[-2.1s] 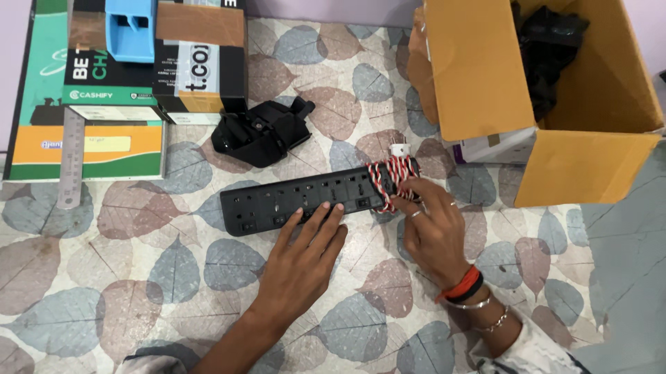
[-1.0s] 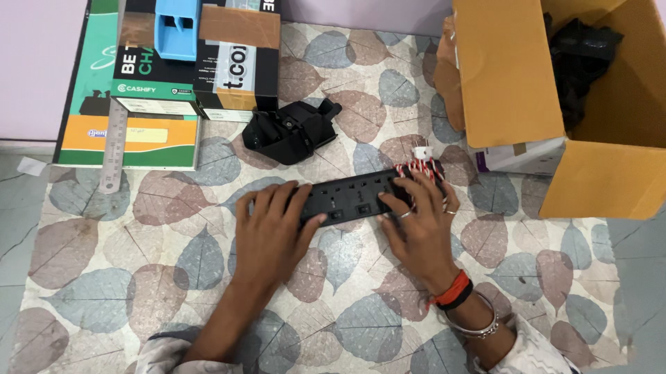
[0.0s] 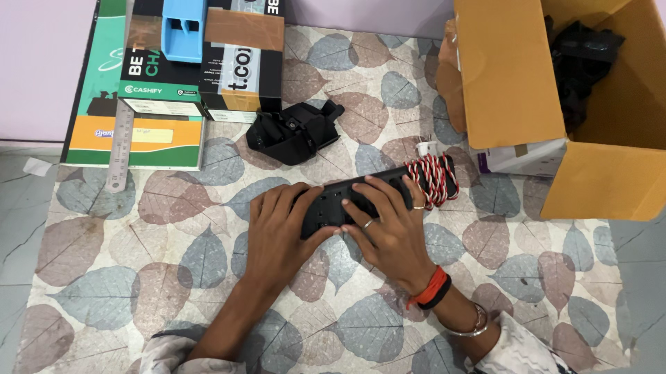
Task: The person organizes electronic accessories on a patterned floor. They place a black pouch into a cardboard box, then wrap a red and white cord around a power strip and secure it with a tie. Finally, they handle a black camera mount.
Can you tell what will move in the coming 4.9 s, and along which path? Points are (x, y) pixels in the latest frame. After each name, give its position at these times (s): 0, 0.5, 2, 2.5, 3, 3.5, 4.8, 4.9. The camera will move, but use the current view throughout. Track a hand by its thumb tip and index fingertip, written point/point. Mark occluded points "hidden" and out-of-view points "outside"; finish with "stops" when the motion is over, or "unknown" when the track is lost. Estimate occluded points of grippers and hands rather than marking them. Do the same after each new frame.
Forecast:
black power strip with red-and-white cord: (359, 199) (360, 199) (370, 201) (368, 204) (365, 203) (361, 206) (370, 201) (372, 197)
left hand: (337, 234)/(318, 188) (337, 233)/(318, 188) (324, 216)/(318, 183) (324, 216)/(316, 183) (321, 214)/(306, 172) (318, 213)/(304, 174) (355, 250)/(333, 235) (364, 266)/(351, 250)
right hand: (345, 227)/(344, 203) (350, 229)/(343, 191) (334, 208)/(336, 189) (333, 211)/(331, 195) (341, 221)/(337, 213) (337, 215)/(335, 204) (381, 227)/(367, 189) (397, 224)/(370, 189)

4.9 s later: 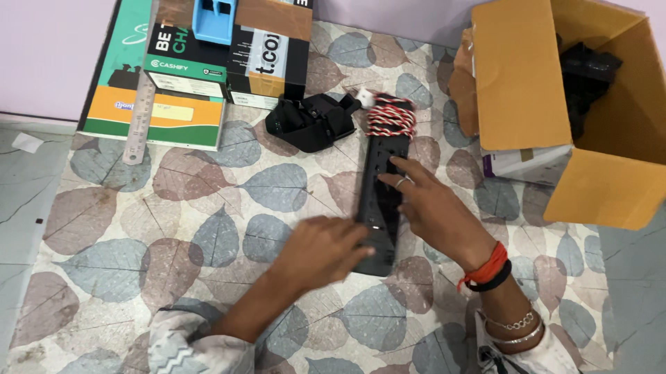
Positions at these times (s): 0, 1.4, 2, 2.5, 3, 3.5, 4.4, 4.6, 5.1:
black power strip with red-and-white cord: (383, 186) (400, 193) (400, 193) (440, 229) (404, 214) (401, 218) (407, 217) stops
left hand: (371, 253)/(358, 238) (374, 217)/(392, 189) (375, 216)/(390, 195) (375, 196)/(386, 171) (318, 184)/(324, 166) (329, 180)/(336, 155) (368, 179)/(379, 155) (376, 185)/(372, 153) (393, 202)/(388, 170)
right hand: (405, 213)/(382, 177) (419, 220)/(406, 200) (396, 223)/(407, 192) (461, 269)/(436, 230) (424, 242)/(419, 185) (406, 244)/(395, 196) (387, 191)/(387, 182) (398, 181)/(402, 175) (397, 188)/(391, 182)

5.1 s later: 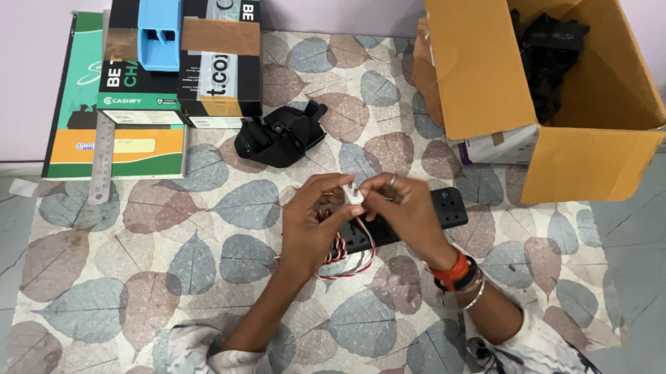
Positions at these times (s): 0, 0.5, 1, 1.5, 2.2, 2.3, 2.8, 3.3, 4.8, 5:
black power strip with red-and-white cord: (380, 222) (380, 222) (380, 222) (380, 222) (380, 222) (380, 222) (380, 222) (372, 224) (393, 204) (384, 212)
left hand: (360, 210)/(351, 179) (343, 195)/(347, 173) (339, 194)/(340, 167) (357, 212)/(356, 190) (356, 209)/(352, 185) (350, 203)/(347, 179) (307, 186)/(301, 165) (289, 174)/(278, 167) (339, 233)/(342, 244) (303, 192)/(306, 196)
right hand: (364, 195)/(358, 189) (369, 189)/(362, 185) (371, 200)/(374, 196) (367, 208)/(368, 199) (362, 204)/(362, 196) (360, 205)/(359, 191) (363, 245)/(349, 203) (340, 220)/(325, 199) (355, 221)/(359, 175) (344, 238)/(352, 181)

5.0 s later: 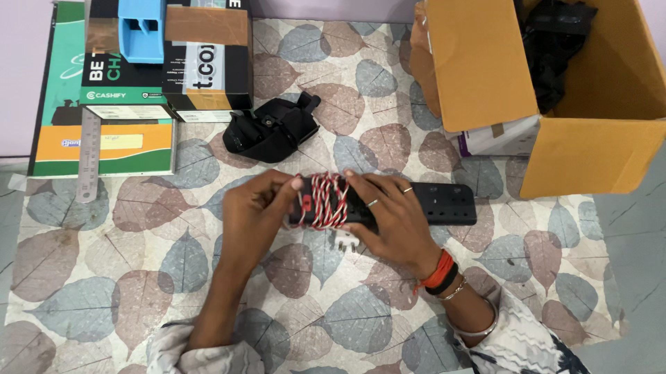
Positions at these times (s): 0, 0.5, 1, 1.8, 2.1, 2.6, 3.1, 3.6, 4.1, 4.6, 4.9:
left hand: (298, 184)/(302, 187) (308, 186)/(316, 178) (318, 199)/(326, 180) (346, 229)/(319, 170) (342, 233)/(331, 182) (340, 215)/(325, 174) (337, 212)/(325, 187) (321, 191)/(322, 188) (336, 207)/(327, 192) (346, 230)/(339, 203) (345, 219)/(345, 194)
right hand: (341, 230)/(348, 171) (333, 230)/(337, 186) (340, 195)/(339, 169) (336, 193)/(335, 183) (335, 194)/(338, 187) (334, 196)/(338, 185) (337, 205)/(333, 189) (331, 204)/(333, 185) (381, 247)/(376, 186) (384, 256)/(399, 195) (413, 305)/(399, 233)

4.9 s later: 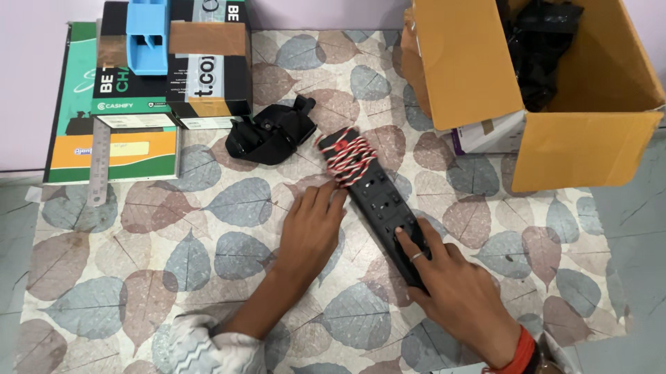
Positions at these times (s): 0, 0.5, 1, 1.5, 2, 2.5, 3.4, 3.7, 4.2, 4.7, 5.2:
black power strip with red-and-white cord: (381, 206) (376, 103) (379, 87) stops
black camera mount with straps: (271, 132) (271, 132) (271, 132) (271, 132) (291, 132) (322, 186) (345, 200) (331, 194) (338, 212) (336, 196) (334, 193)
left hand: (343, 212)/(342, 188) (360, 156)/(359, 119) (368, 162)/(363, 128) (368, 166)/(365, 133) (319, 164)/(319, 142) (296, 177)/(301, 163) (320, 193)/(307, 162) (312, 192)/(286, 162) (312, 193)/(298, 180) (308, 191)/(294, 169) (297, 189)/(284, 164)
right hand: (412, 295)/(397, 224) (371, 164)/(388, 120) (409, 183)/(382, 148) (400, 170)/(385, 140) (352, 185)/(349, 145) (340, 203)/(338, 161) (363, 192)/(356, 169) (373, 186)/(361, 167) (370, 186)/(365, 165) (385, 190)/(371, 159) (358, 209)/(363, 167)

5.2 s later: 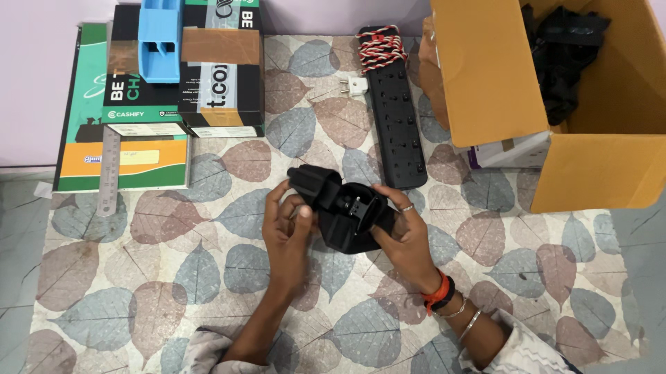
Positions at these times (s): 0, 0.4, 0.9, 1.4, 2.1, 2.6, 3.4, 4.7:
black camera mount with straps: (344, 211) (345, 208) (352, 224) (351, 224) (343, 199) (382, 205) (371, 191) (481, 132)
left hand: (307, 209)/(295, 181) (328, 221)/(293, 176) (335, 232)/(323, 201) (317, 221)/(315, 190) (324, 217)/(292, 181) (363, 244)/(346, 208) (344, 219)/(326, 183) (453, 170)/(437, 110)
right hand: (368, 228)/(375, 185) (372, 225)/(378, 193) (381, 221)/(374, 189) (377, 231)/(384, 195) (371, 240)/(399, 204) (386, 222)/(411, 187) (374, 216)/(432, 171) (513, 150)/(533, 126)

